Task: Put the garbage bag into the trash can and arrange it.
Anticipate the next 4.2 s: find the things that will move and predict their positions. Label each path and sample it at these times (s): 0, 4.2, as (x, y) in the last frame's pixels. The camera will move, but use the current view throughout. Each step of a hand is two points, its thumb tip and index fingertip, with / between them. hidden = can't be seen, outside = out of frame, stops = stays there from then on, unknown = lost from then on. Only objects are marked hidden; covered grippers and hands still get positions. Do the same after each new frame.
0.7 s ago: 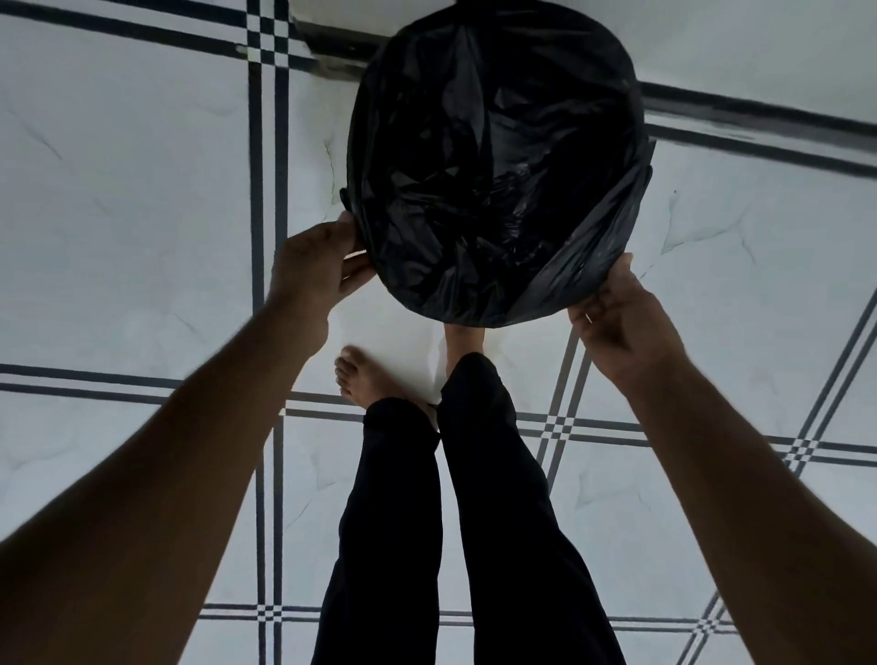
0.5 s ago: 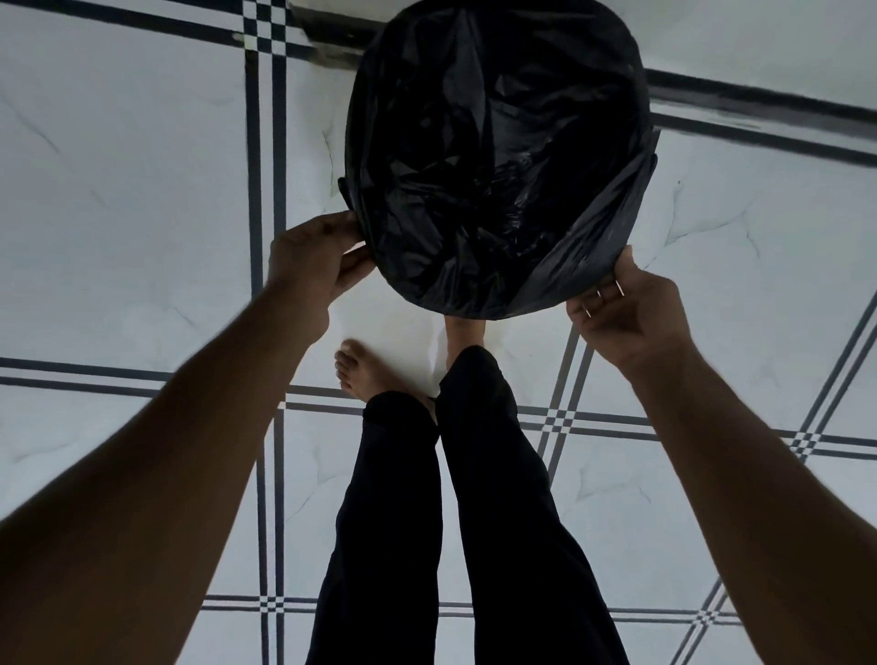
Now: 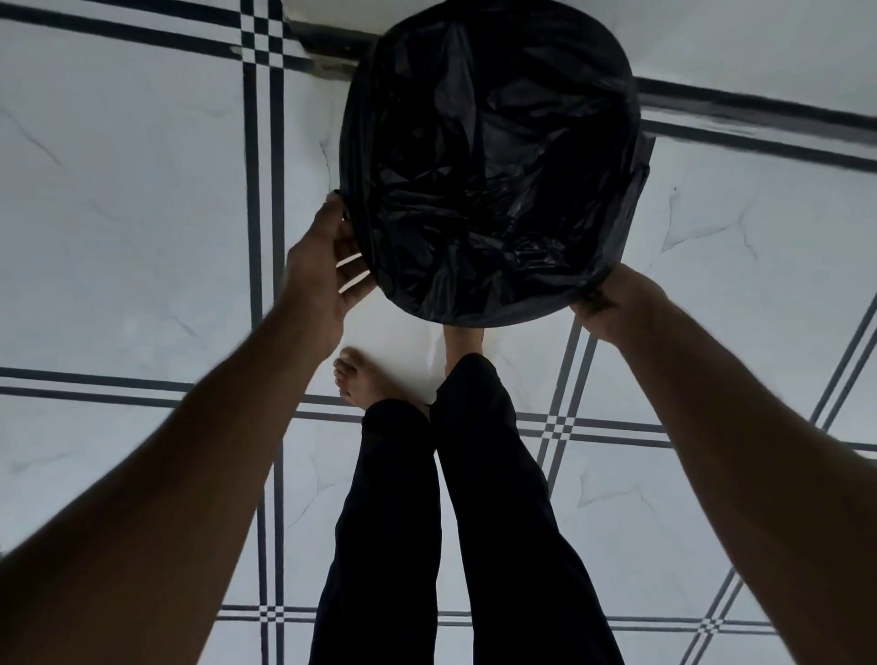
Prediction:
left hand: (340, 196)/(373, 219) (355, 240)/(380, 229)
right hand: (575, 270)/(571, 257) (406, 202)/(404, 206)

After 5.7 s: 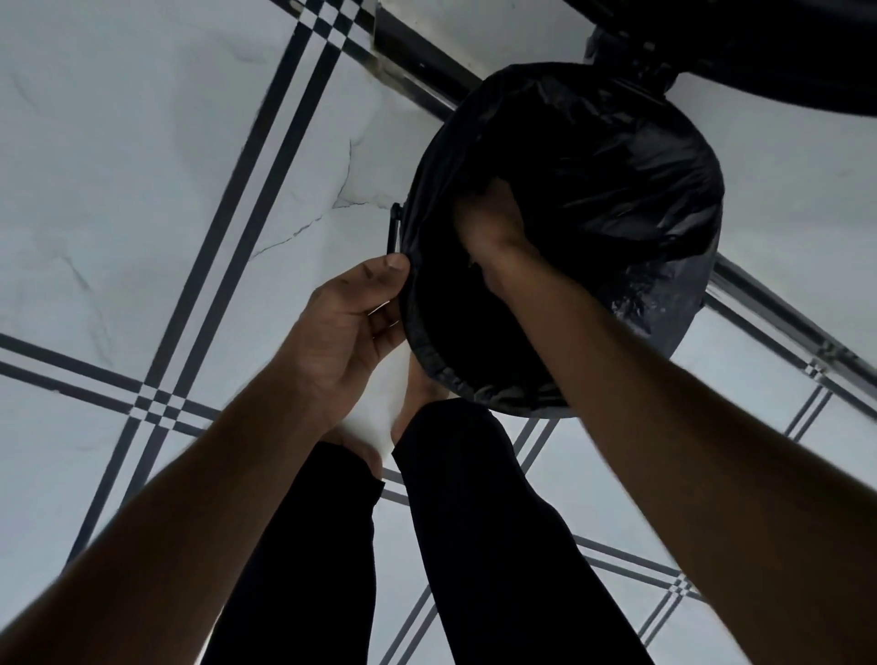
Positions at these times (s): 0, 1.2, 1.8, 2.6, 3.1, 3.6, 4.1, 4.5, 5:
black garbage bag: (565, 233) (567, 235) (570, 241) (575, 244) (582, 251) (610, 258) (592, 262) (585, 260) (581, 257)
left hand: (404, 266)/(425, 259) (412, 257)/(428, 260) (384, 303)/(447, 328) (378, 309)/(435, 318) (377, 257)/(436, 294) (409, 175)/(432, 205) (473, 95)/(492, 150) (574, 55)/(570, 77) unknown
right hand: (448, 177)/(458, 187) (475, 326)/(483, 312) (657, 386)/(607, 370) (695, 380)/(644, 374) (705, 348)/(633, 338) (740, 364)/(707, 360) (734, 211)/(722, 220) (729, 150)/(716, 134) unknown

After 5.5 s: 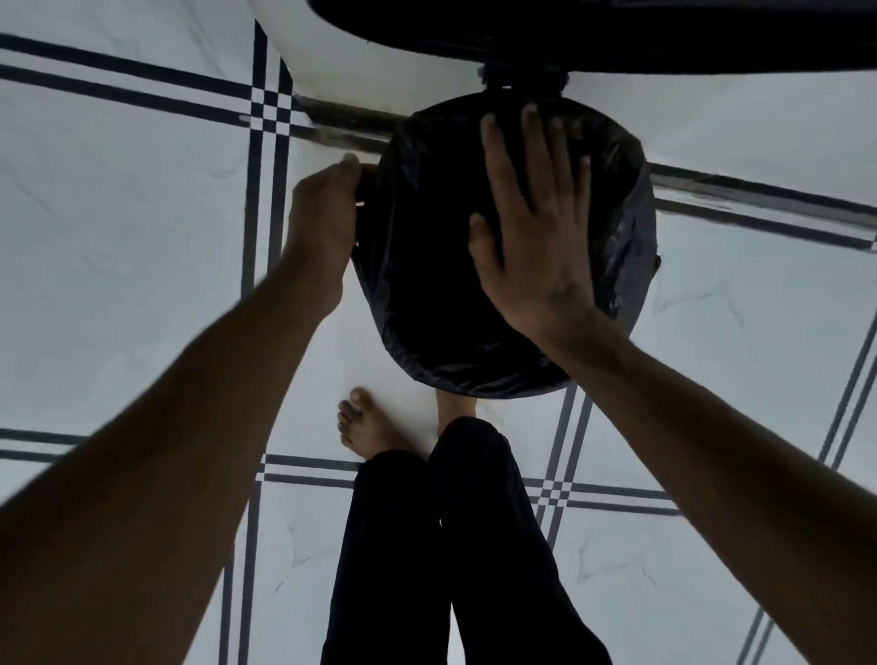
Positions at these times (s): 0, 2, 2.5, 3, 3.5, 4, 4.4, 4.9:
black garbage bag: (493, 247) hidden (540, 212) (541, 210) (522, 214) (530, 215) (514, 251) (514, 251)
dark round trash can lid: (603, 33) (603, 33) (603, 33) (603, 33) (603, 33) (603, 33) (603, 33) (579, 55)
left hand: (357, 159)/(397, 179) (343, 285)/(382, 299) (355, 316)/(399, 342) (376, 339)/(413, 355) (377, 335)/(423, 347) (356, 318)/(400, 337) (280, 333)/(324, 347) unknown

